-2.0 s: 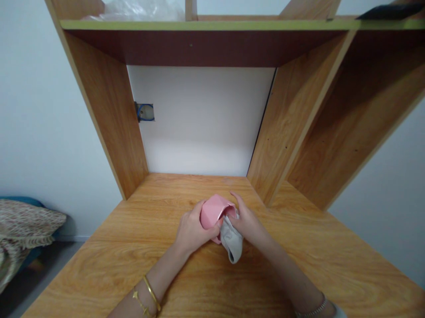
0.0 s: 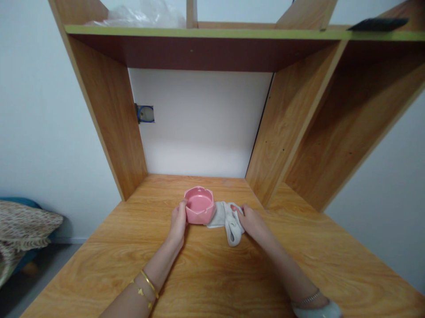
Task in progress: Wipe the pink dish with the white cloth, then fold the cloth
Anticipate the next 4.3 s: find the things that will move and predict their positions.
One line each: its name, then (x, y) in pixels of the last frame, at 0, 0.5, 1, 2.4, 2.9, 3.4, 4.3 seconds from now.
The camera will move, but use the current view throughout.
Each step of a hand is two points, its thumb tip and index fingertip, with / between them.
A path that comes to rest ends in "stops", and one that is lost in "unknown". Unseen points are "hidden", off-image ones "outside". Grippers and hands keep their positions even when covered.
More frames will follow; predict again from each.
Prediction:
pink faceted dish: (199, 206) (197, 201) (211, 208) hidden hidden (249, 202) (250, 201)
white cloth: (229, 222) (208, 241) (208, 241) (212, 240) (212, 240) (213, 241) (210, 239)
left hand: (187, 199)/(191, 209) (188, 198)/(190, 212) (204, 204)/(203, 206) (209, 211)/(212, 222) (207, 209)/(210, 222) (206, 209)/(206, 227) (206, 208)/(207, 220)
right hand: (234, 206)/(237, 214) (226, 206)/(221, 218) (221, 207)/(219, 201) unknown

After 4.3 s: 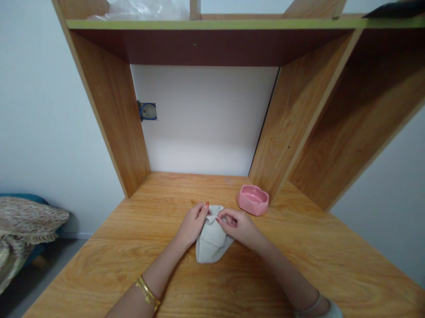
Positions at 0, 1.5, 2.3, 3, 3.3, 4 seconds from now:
white cloth: (213, 237) (215, 216) (252, 222) (245, 227) (240, 227) (221, 219)
left hand: (209, 205)/(210, 218) (210, 207)/(210, 214) (213, 221)/(218, 210) (200, 218)/(197, 222) (195, 214)/(192, 206) (221, 248)/(230, 241)
right hand: (218, 221)/(218, 222) (222, 221)/(222, 222) (280, 219)/(289, 228) (276, 230)/(283, 232) (269, 225)/(276, 221) (239, 201)/(240, 193)

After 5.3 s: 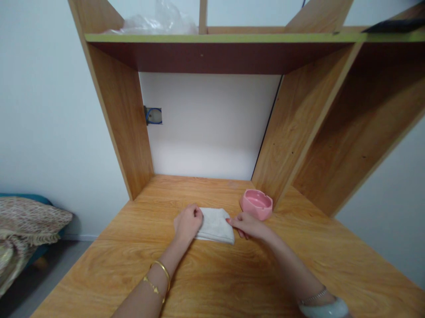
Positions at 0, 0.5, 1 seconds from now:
white cloth: (214, 225) (255, 236) hidden
right hand: (227, 220)/(240, 234) (271, 234)/(282, 242) unknown

